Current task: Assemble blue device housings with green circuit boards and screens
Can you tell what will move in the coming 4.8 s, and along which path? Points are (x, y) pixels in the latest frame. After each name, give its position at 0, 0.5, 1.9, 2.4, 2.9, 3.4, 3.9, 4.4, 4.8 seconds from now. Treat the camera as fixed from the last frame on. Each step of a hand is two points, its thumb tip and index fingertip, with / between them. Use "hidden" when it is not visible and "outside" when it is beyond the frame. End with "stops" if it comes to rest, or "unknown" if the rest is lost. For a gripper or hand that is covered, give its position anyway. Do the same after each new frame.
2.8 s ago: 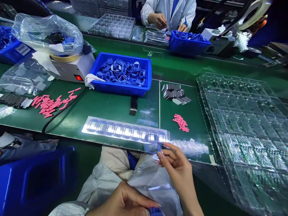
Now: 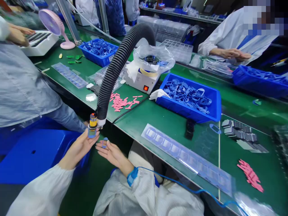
blue device housing with screen: (92, 133) (65, 140) (223, 183) (263, 201) (256, 199) (255, 199) (232, 185) (244, 194) (257, 203)
blue-rimmed clear faceplate: (105, 143) (96, 141) outside outside outside outside outside (245, 197) (262, 209)
left hand: (90, 132)/(94, 125) (63, 143)/(70, 131) (210, 173)/(227, 174) (252, 187)/(264, 191) (243, 184)/(254, 187) (243, 186)/(252, 187) (227, 176)/(226, 173) (246, 197)/(237, 186) outside/(260, 198)
right hand: (107, 139)/(101, 141) (99, 135)/(91, 142) outside/(261, 203) unknown

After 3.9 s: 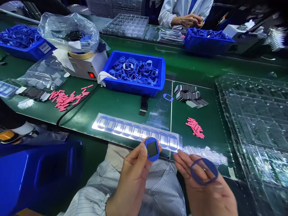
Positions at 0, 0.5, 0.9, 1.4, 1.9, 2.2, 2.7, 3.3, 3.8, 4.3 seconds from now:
blue device housing with screen: (152, 149) (155, 155) (159, 160) (165, 153) (168, 168) (171, 178) (177, 176) (168, 174) (164, 169) (165, 168)
blue-rimmed clear faceplate: (204, 172) (158, 156) (163, 163) (167, 155) hidden hidden hidden hidden hidden hidden
left hand: (146, 143)/(152, 140) (153, 157)/(155, 149) (161, 171)/(160, 155) (165, 166)/(168, 150) (161, 168)/(169, 165) (167, 177)/(169, 170) (178, 184)/(177, 174) (175, 180)/(175, 169) (162, 170)/(166, 166) (158, 168)/(163, 167)
right hand: (204, 179)/(192, 160) (157, 165)/(168, 150) (161, 168)/(173, 154) (162, 161)/(174, 150) (169, 171)/(166, 162) (174, 175)/(168, 171) (178, 177)/(171, 173) (171, 173)/(168, 171) (168, 172)/(163, 168) (168, 170)/(172, 164)

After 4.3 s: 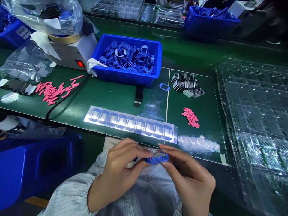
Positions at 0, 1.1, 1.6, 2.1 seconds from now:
left hand: (150, 159)/(155, 158) (156, 159)/(154, 158) (158, 159)/(160, 156) (156, 169)/(160, 150)
right hand: (161, 160)/(165, 154) (164, 160)/(163, 155) (162, 157)/(161, 152) (162, 172)/(171, 145)

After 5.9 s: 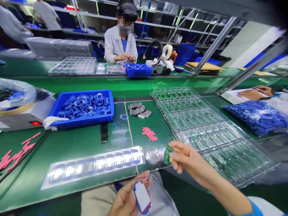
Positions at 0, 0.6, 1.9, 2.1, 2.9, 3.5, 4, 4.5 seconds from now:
blue device housing with screen: (142, 197) (74, 215) (96, 197) (100, 196) (108, 196) (113, 204) (108, 193) (102, 193)
green circuit board: (168, 155) (106, 192) (98, 196) (102, 195) (108, 200) (112, 210) (108, 198) (102, 194)
left hand: (133, 192)/(144, 183) (121, 192)/(131, 181) (130, 202)/(125, 185) (132, 204)/(125, 187) (133, 200)/(129, 189) (135, 207)/(135, 196) (132, 199)/(131, 186) (132, 204)/(129, 183)
right hand: (167, 153)/(166, 149) (148, 184)/(137, 174) (138, 200)/(127, 186) (140, 200)/(128, 187) (139, 203)/(138, 186) (138, 207)/(137, 204) (139, 193)/(138, 191) (140, 203)/(135, 182)

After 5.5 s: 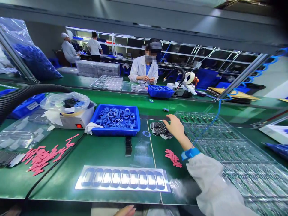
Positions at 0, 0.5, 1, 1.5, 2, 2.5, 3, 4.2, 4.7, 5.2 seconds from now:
blue device housing with screen: (167, 119) (169, 112) (169, 112) hidden hidden hidden hidden hidden hidden hidden
green circuit board: (167, 118) (169, 112) (169, 112) hidden hidden hidden hidden hidden hidden hidden
stack of black screens: (128, 146) (128, 146) (129, 143) (128, 140) (130, 139) (128, 138) (117, 139) (119, 143) (119, 143) (116, 143)
right hand: (163, 119)/(165, 115) (137, 156)/(140, 153) (129, 155)/(130, 152) (130, 147)/(129, 142) (131, 150)/(131, 144) (131, 154)/(130, 147) (128, 148)/(127, 142) (126, 151)/(125, 146) (123, 150)/(124, 147) (121, 152)/(121, 148)

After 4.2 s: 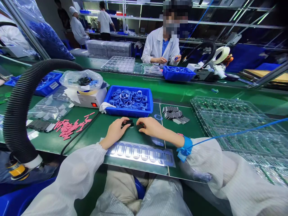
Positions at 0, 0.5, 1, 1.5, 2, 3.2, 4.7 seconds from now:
stack of black screens: (130, 123) (130, 123) (128, 123) (127, 123) (130, 123) (129, 125) (141, 120)
left hand: (129, 124)/(130, 121) (130, 124)/(131, 120) (131, 125)/(131, 120) (131, 125)/(130, 121) (129, 126)/(131, 121) (131, 128)/(132, 121) (141, 121)/(140, 118)
right hand: (137, 130)/(136, 126) (134, 129)/(135, 126) (132, 130)/(132, 127) (131, 128)/(131, 125) (132, 125)/(134, 123) (135, 128)/(130, 126) (141, 123)/(142, 120)

